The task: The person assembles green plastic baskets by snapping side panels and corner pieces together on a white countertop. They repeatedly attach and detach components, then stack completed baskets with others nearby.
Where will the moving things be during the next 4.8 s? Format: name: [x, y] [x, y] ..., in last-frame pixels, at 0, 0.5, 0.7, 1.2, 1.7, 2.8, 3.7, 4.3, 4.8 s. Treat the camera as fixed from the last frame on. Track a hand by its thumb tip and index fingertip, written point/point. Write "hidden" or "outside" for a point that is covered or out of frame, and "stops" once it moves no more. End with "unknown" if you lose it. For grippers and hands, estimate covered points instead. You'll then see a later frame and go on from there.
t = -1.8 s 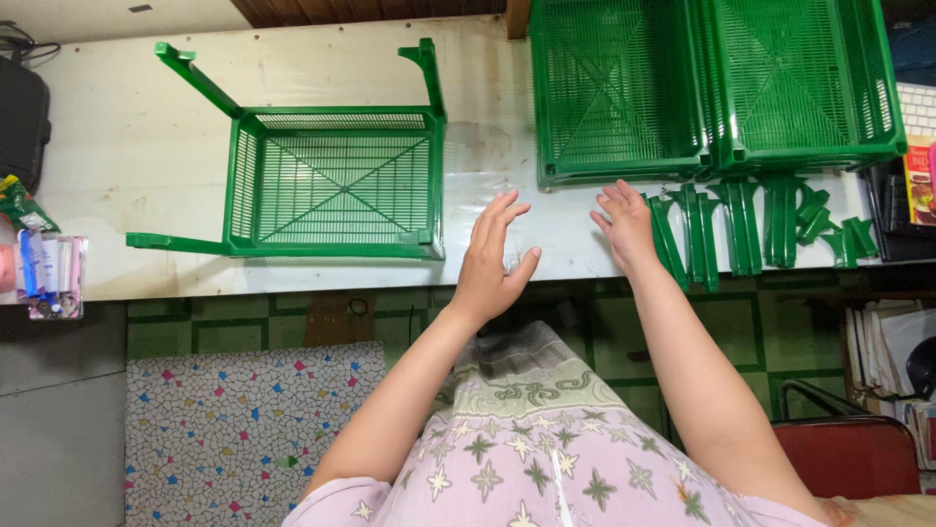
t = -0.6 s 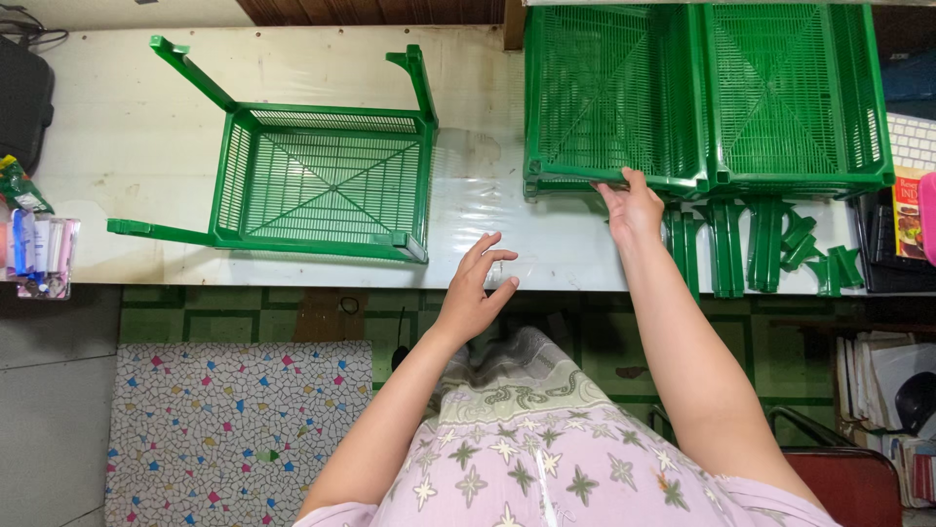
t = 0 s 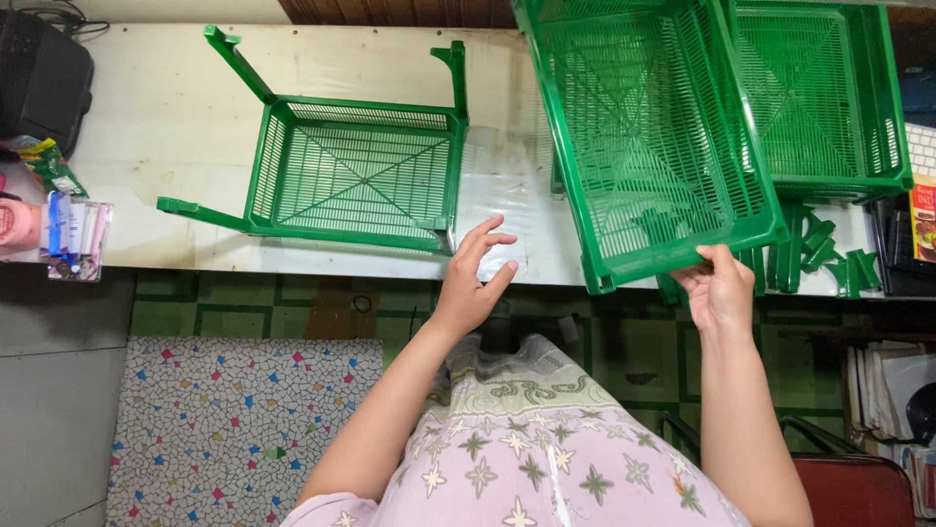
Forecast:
green basket with corner posts: [360, 173] [360, 173] [360, 173] [360, 173] [360, 173] [360, 173] [360, 173] [357, 212] [358, 223]
green slotted basket tray: [646, 129] [486, 168] [417, 177] [278, 188] [223, 194] [251, 197] [180, 214] [192, 219] [174, 232]
left hand: [513, 266]/[511, 241] [361, 232]/[331, 192] [281, 243]/[247, 204] [143, 254]/[120, 227] [158, 251]/[160, 243] [186, 251]/[190, 245] [244, 288]/[236, 251] [249, 280]/[245, 251] [246, 283]/[237, 251]
right hand: [706, 249]/[698, 249] [656, 245]/[646, 250] [623, 223]/[613, 227] [524, 156]/[522, 166] [519, 102]/[511, 113] [493, 138]/[500, 137] [354, 274]/[327, 252] [365, 287]/[327, 263] [358, 295]/[317, 272]

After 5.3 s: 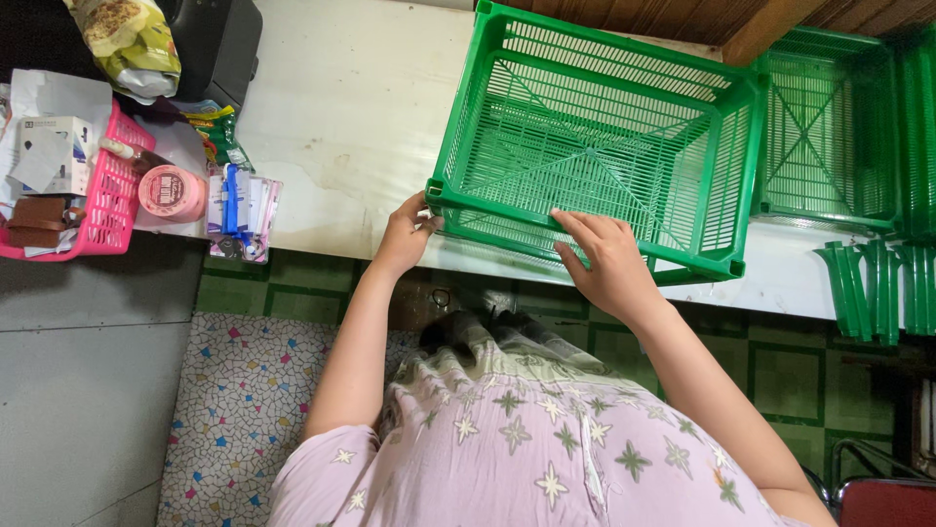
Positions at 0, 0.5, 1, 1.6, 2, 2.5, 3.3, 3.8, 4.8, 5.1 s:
green basket with corner posts: [559, 190] [546, 164] [495, 124] [470, 107] [473, 110] [468, 117] [462, 114] [465, 110] stops
green slotted basket tray: [592, 146] [630, 139] [638, 123] [648, 133] [658, 145] [649, 152] [647, 147] [653, 142] [654, 130] [666, 135]
left hand: [441, 219]/[440, 191] [467, 205]/[472, 175] [491, 188]/[524, 149] [552, 207]/[606, 174] [568, 219]/[624, 183] [614, 238]/[595, 204] [620, 238]/[599, 202] [623, 235]/[594, 207] [654, 254]/[627, 199] [642, 263]/[608, 214]
right hand: [557, 249]/[553, 212] [598, 231]/[581, 203] [638, 227]/[638, 202] [602, 258]/[617, 237] [620, 279]/[622, 226] [723, 163]/[652, 154] [707, 126]/[645, 129] [697, 129]/[646, 131] [708, 136]/[700, 109] [741, 129]/[742, 107]

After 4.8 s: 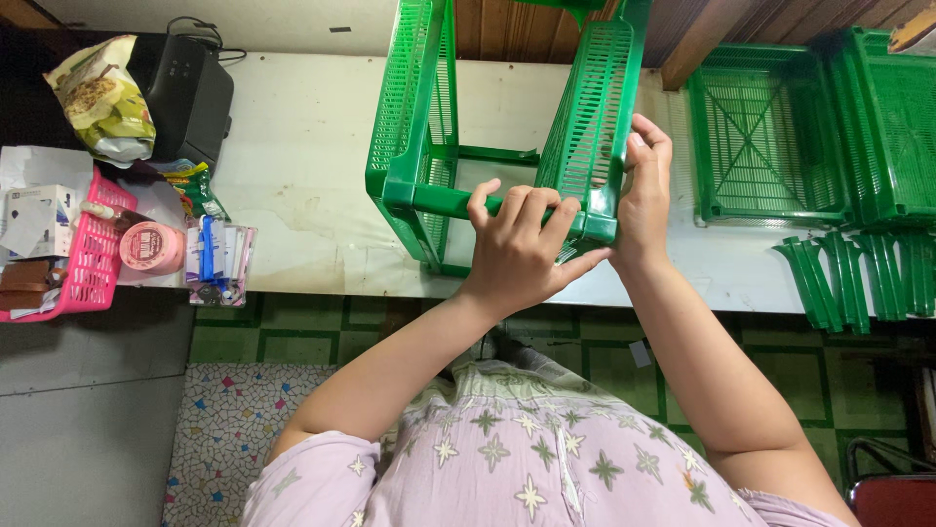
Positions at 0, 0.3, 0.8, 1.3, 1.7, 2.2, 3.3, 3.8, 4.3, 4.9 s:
green basket with corner posts: [418, 139] [421, 135] [453, 113] [490, 87] [506, 78] [539, 75] [602, 101] [617, 110] [656, 138] [674, 158]
green slotted basket tray: [592, 139] [595, 142] [596, 157] [597, 180] [570, 189] [536, 194] [508, 190] [506, 177] [508, 153] [518, 147]
left hand: [604, 253]/[569, 203] [593, 262]/[555, 219] [562, 268]/[517, 231] [521, 254]/[494, 215] [464, 203]/[447, 143] [419, 153]/[385, 112] [497, 191]/[437, 125] [510, 181]/[456, 106] [500, 141]/[482, 73] [525, 146]/[505, 70]
right hand: [639, 139]/[632, 116] [670, 130]/[671, 111] [716, 103]/[713, 84] [722, 104]/[717, 79] [711, 141]/[716, 114] [681, 205]/[694, 172] [721, 147]/[746, 99] [683, 164]/[733, 110] [667, 214]/[726, 176] [636, 233]/[730, 186]

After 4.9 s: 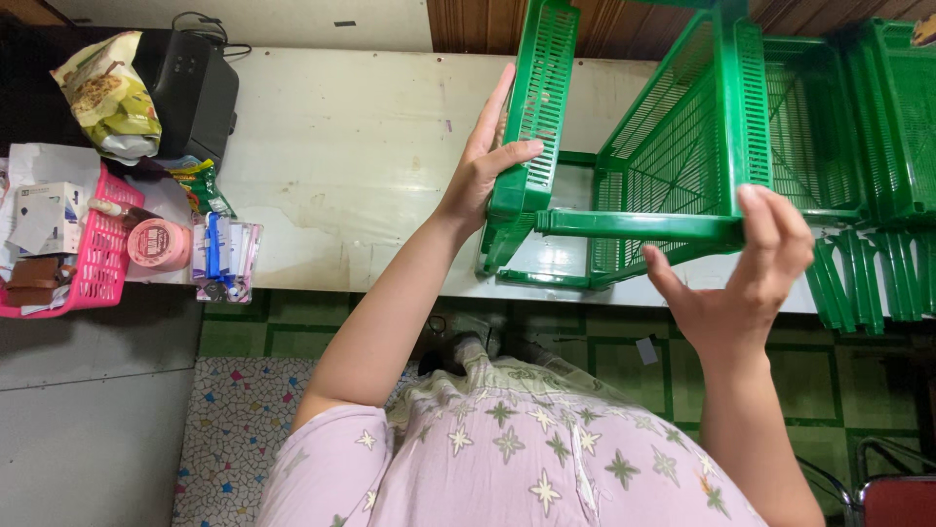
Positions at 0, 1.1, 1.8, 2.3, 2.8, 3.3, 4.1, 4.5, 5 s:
green slotted basket tray: [526, 146] [526, 149] [540, 156] [547, 158] [543, 158] [542, 157] [547, 149] [541, 143] [532, 142]
left hand: [534, 145]/[514, 69] [534, 170]/[508, 83] [552, 176]/[522, 87] [556, 179]/[533, 81] [553, 182]/[530, 92] [521, 161]/[506, 113] [496, 193]/[510, 171] [561, 265]/[571, 234] [619, 264]/[635, 217]
right hand: [645, 233]/[742, 186] [554, 244]/[605, 230] [551, 251]/[598, 240] [551, 252]/[597, 243] [549, 257]/[595, 246] [534, 260]/[588, 242] [531, 232]/[604, 225] [726, 126]/[759, 125] [693, 153]/[726, 168]

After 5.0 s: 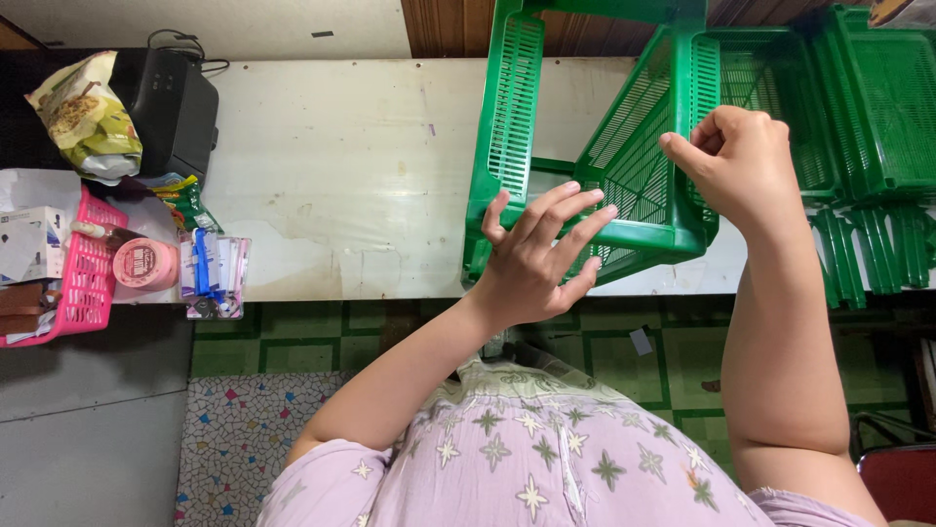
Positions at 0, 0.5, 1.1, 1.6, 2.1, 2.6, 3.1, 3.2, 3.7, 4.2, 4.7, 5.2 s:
green basket with corner posts: [651, 161] [636, 192] [614, 224] [599, 233] [594, 232] [571, 240] [511, 212] [510, 203] [504, 169] [504, 152] [494, 135] [491, 133]
green slotted basket tray: [505, 139] [499, 109] [526, 103] [537, 107] [526, 101] [547, 111] [608, 114] [616, 112] [651, 130] [656, 127] [650, 125] [648, 130]
left hand: [599, 258]/[611, 210] [547, 232]/[532, 206] [494, 190]/[480, 192] [487, 159]/[482, 148] [570, 243]/[564, 192] [548, 259]/[577, 174] [475, 165]/[524, 139] [474, 151]/[523, 127] [480, 98]/[529, 79] [556, 146]/[532, 87] [552, 168]/[548, 95] [572, 184]/[580, 92]
right hand: [665, 140]/[699, 153] [630, 159]/[669, 179] [701, 105]/[723, 77] [672, 171]/[696, 129] [646, 189]/[689, 160] [635, 207]/[684, 191] [593, 273]/[622, 208] [592, 274]/[614, 208] [587, 269]/[560, 223] [586, 247]/[587, 183] [564, 264]/[591, 232] [576, 267]/[583, 247]

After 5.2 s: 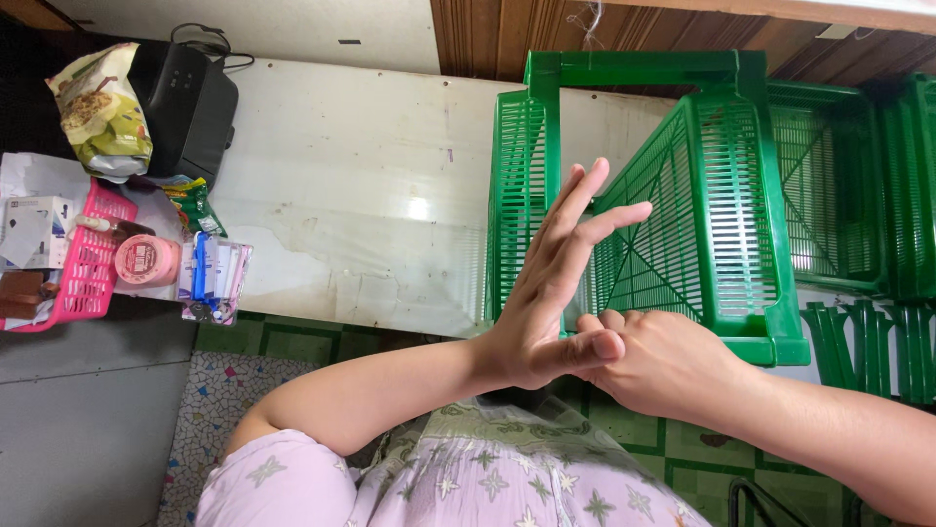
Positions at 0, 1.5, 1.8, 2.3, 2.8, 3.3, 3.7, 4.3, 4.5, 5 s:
green basket with corner posts: [521, 208] [519, 206] [513, 202] [482, 180] [485, 179] [497, 183] [495, 186] [474, 193] stops
green slotted basket tray: [687, 234] [681, 240] [684, 223] [668, 217] [660, 208] [667, 226] [667, 220] [615, 226] [608, 216] [597, 214]
left hand: [609, 347]/[626, 217] [620, 338]/[603, 296] [612, 332]/[586, 294] [563, 312]/[541, 258] [506, 323]/[457, 254] [497, 300]/[463, 237] [500, 282]/[457, 212] [501, 218]/[456, 172] [501, 204]/[457, 167] [502, 199]/[443, 145]
right hand: [592, 363]/[602, 343] [722, 346]/[785, 310] [663, 318]/[703, 294] [632, 324]/[634, 308] [613, 331]/[616, 325] [621, 332]/[622, 323] [642, 315]/[641, 305] [652, 243]/[631, 249] [647, 227]/[624, 238] [632, 229]/[616, 218]

